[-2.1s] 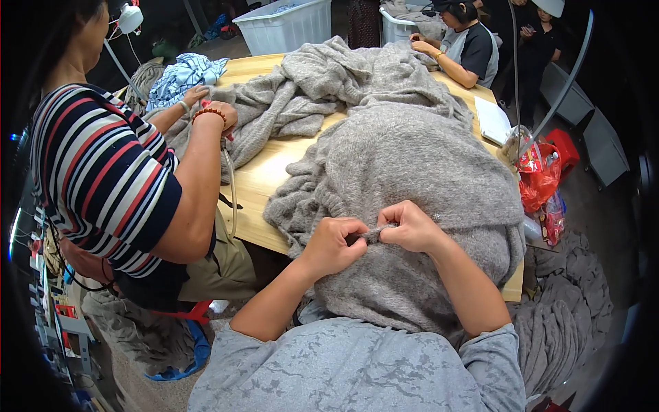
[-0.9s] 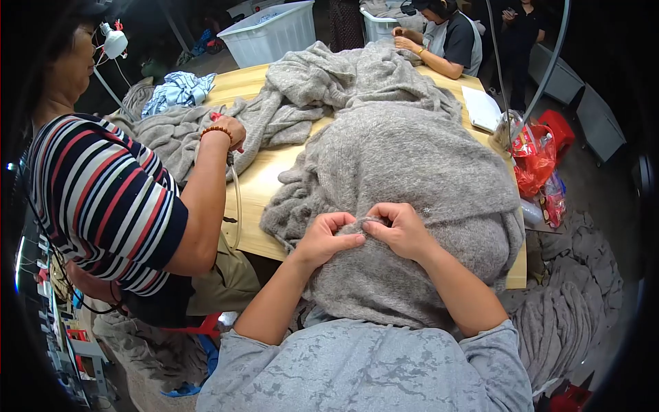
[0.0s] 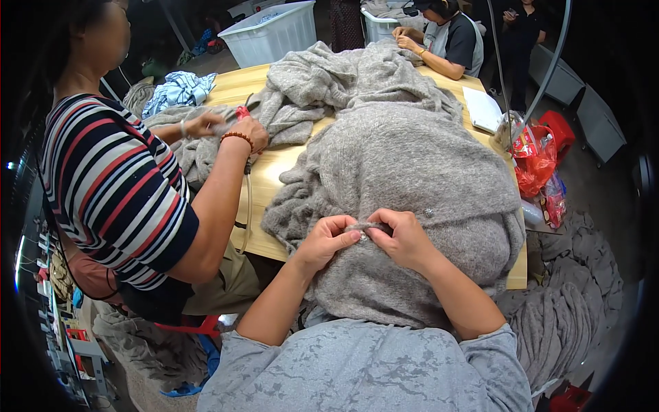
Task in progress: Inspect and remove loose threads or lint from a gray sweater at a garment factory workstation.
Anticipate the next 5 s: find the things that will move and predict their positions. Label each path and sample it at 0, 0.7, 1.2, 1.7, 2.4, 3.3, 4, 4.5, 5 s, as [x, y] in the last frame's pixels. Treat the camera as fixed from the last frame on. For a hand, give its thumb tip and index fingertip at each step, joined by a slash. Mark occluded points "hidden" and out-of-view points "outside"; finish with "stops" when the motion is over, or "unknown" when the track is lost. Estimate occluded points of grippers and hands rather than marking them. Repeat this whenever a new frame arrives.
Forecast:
gray knit sweater: [407, 196] [418, 203] [421, 201] [415, 197] [413, 199] stops
left hand: [357, 229]/[358, 234] [376, 242]/[387, 225] [389, 237]/[388, 233] [394, 256]/[391, 254] [381, 239]/[389, 232] [388, 235]/[392, 225] [386, 233]/[389, 231] [387, 238]/[391, 232] [386, 237]/[390, 238]
right hand: [370, 233]/[371, 225] [427, 258]/[428, 255] [397, 239]/[400, 235] [401, 254]/[401, 247] [395, 223]/[397, 220] [403, 235]/[401, 227] [407, 231]/[403, 232] stops

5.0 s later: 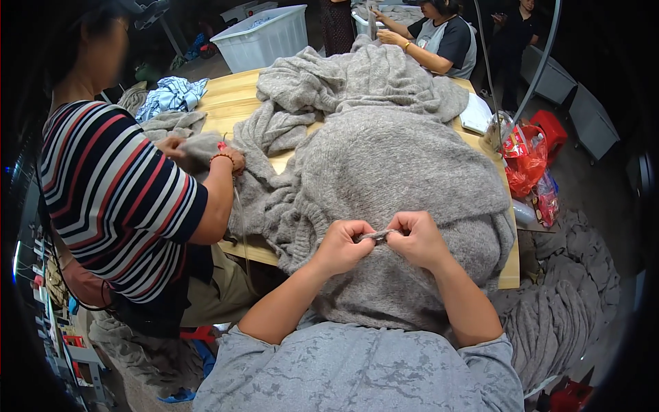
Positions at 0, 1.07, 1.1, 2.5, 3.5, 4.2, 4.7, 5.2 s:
gray knit sweater: [396, 201] [401, 206] [402, 206] [430, 214] [444, 212] [444, 214] [432, 213] [415, 207]
left hand: [373, 241]/[377, 241] [370, 244]/[369, 238] [368, 245]/[367, 238] [406, 255]/[413, 252] [388, 227]/[403, 220] [389, 219]/[396, 213] [392, 223]/[400, 220] [404, 236]/[408, 233]
right hand: [390, 235]/[389, 237] [402, 260]/[403, 247] [408, 268]/[409, 254] [428, 261]/[430, 251] [411, 222]/[410, 225] [409, 232]/[415, 229] [412, 234]/[419, 230] [429, 233]/[425, 231]

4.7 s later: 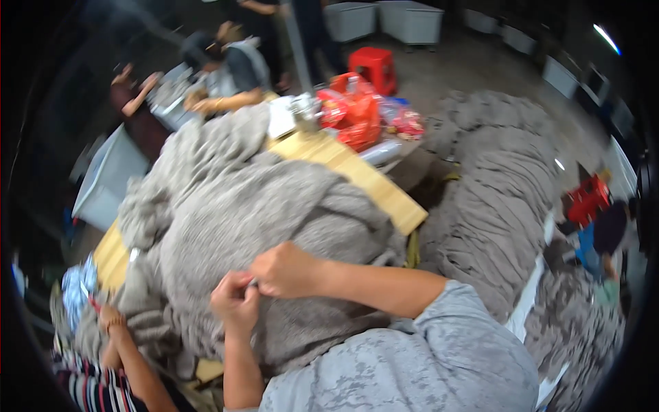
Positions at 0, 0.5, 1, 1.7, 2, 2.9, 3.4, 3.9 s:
gray knit sweater: [268, 252] [250, 261] [244, 260] [241, 257] [240, 268] [358, 210] [551, 94] hidden
gray knit sweater: hidden hidden hidden hidden hidden hidden [280, 255] [259, 271]
left hand: [248, 286]/[249, 280] [264, 287]/[263, 283] [266, 287]/[264, 282] [263, 284]/[261, 283] [250, 324]/[231, 291] [188, 330]/[189, 298] [239, 288]/[238, 273] [238, 308]/[235, 299]
right hand: [263, 283]/[266, 275] [273, 272]/[271, 272] [272, 270]/[272, 271] [267, 278]/[265, 274] [270, 330]/[270, 317] [435, 138]/[426, 130] [489, 150]/[493, 140] [306, 260]/[278, 225]

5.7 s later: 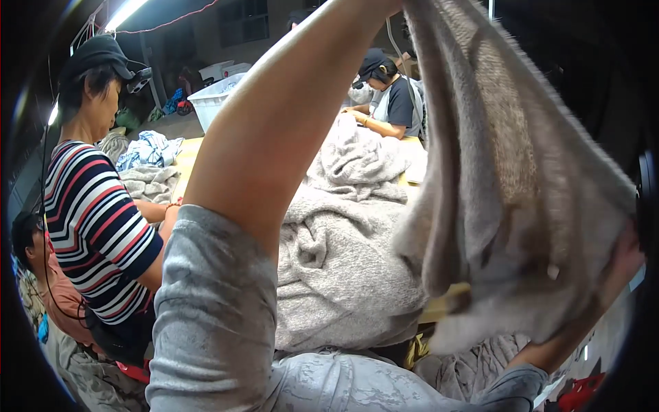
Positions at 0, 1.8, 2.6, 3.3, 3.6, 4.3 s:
gray knit sweater: [505, 191] [364, 297] [330, 256] [332, 259] [328, 253] [341, 257]
left hand: [395, 1]/outside [233, 275]/[235, 269] [276, 271]/[284, 269] [282, 272]/[283, 271] [274, 212]/[269, 210] [273, 237]/[271, 228]

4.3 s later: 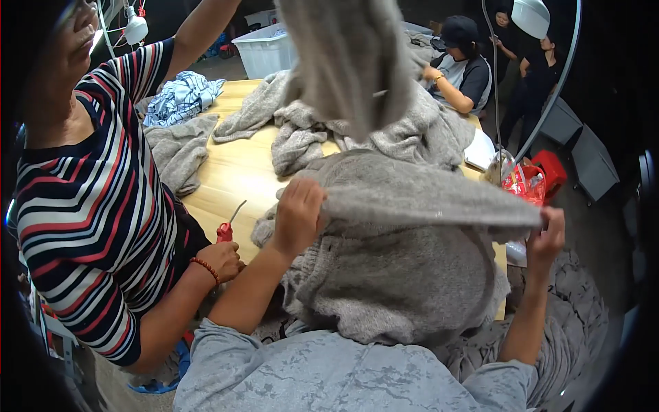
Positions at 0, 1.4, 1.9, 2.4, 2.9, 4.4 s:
gray knit sweater: [396, 242] [395, 246] [385, 245] [386, 241] [365, 243] [349, 243]
left hand: [324, 206]/[323, 196] [322, 259]/[323, 252] [330, 269]/[330, 258] [319, 264]/[325, 254] [326, 259]/[324, 249] [333, 264]/[331, 259]
right hand: [540, 225]/[542, 216] [329, 236]/[332, 233] [334, 227]/[337, 223] [328, 249]/[329, 252] [335, 254]/[335, 251] [358, 251]/[357, 248]

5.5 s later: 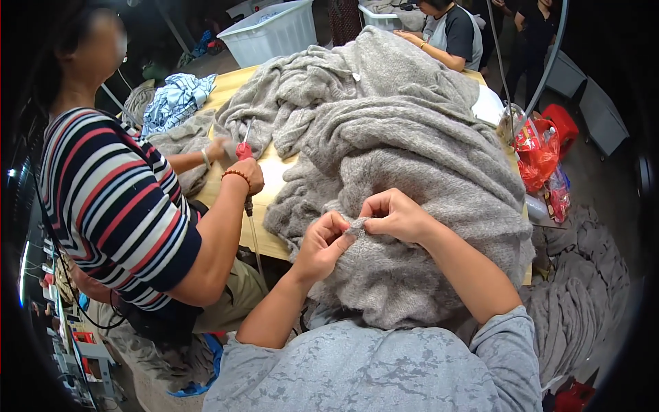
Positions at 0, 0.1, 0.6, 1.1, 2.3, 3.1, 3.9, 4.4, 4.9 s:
left hand: [354, 236]/[349, 230] [350, 229]/[349, 221] [346, 227]/[339, 213] [337, 248]/[336, 220] [334, 244]/[338, 222] [371, 267]/[370, 262] [367, 266]/[370, 260] [367, 255]/[371, 243] [365, 256]/[367, 248]
right hand: [362, 228]/[362, 229] [361, 228]/[361, 228] [356, 239]/[355, 230] [400, 270]/[391, 261] [393, 246]/[393, 238] [384, 270]/[385, 265] [380, 251]/[380, 247] [378, 241]/[379, 243] [384, 255]/[380, 243]

